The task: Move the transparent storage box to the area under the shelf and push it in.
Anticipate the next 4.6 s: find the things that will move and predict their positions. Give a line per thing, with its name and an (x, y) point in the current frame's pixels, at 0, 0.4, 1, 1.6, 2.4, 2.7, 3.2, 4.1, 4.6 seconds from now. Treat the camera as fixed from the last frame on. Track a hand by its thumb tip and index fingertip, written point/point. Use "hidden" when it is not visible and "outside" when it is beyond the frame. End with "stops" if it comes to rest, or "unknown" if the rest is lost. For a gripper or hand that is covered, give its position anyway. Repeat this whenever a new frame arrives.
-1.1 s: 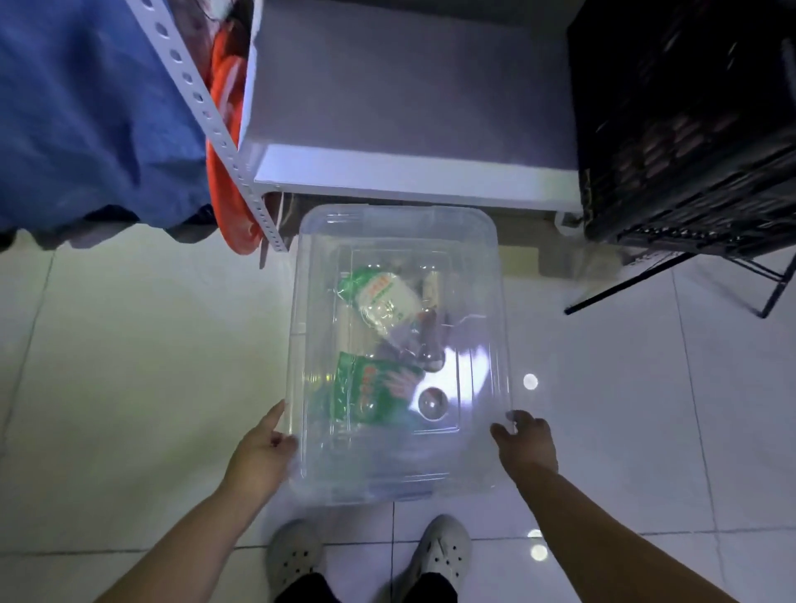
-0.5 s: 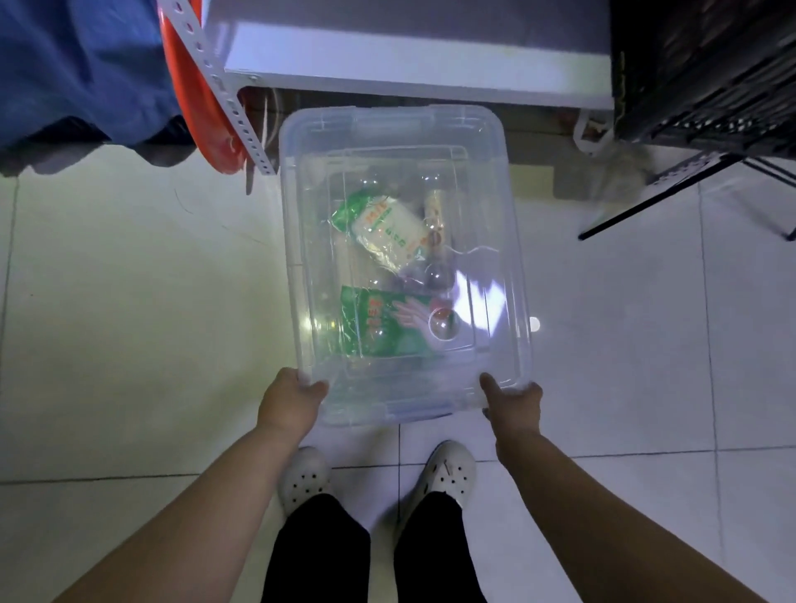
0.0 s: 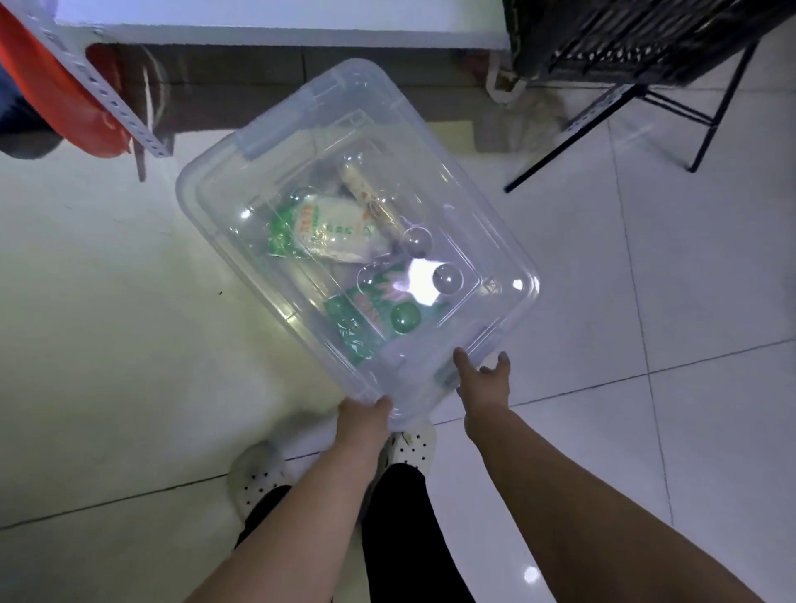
transparent plastic storage box: (361, 242) (372, 237) (385, 247) (369, 235) (359, 237) (363, 241) outside outside outside
left hand: (386, 401)/(374, 405) (361, 352)/(389, 300) (299, 194)/(295, 146) (273, 140)/(241, 133) (252, 259)/(243, 268) (247, 204)/(206, 210) outside outside outside
right hand: (454, 348)/(498, 355) (461, 348)/(469, 367) (490, 340)/(496, 349) (482, 337)/(502, 337) (453, 338)/(462, 342) (484, 368)/(482, 379) (637, 232)/(639, 258) outside outside

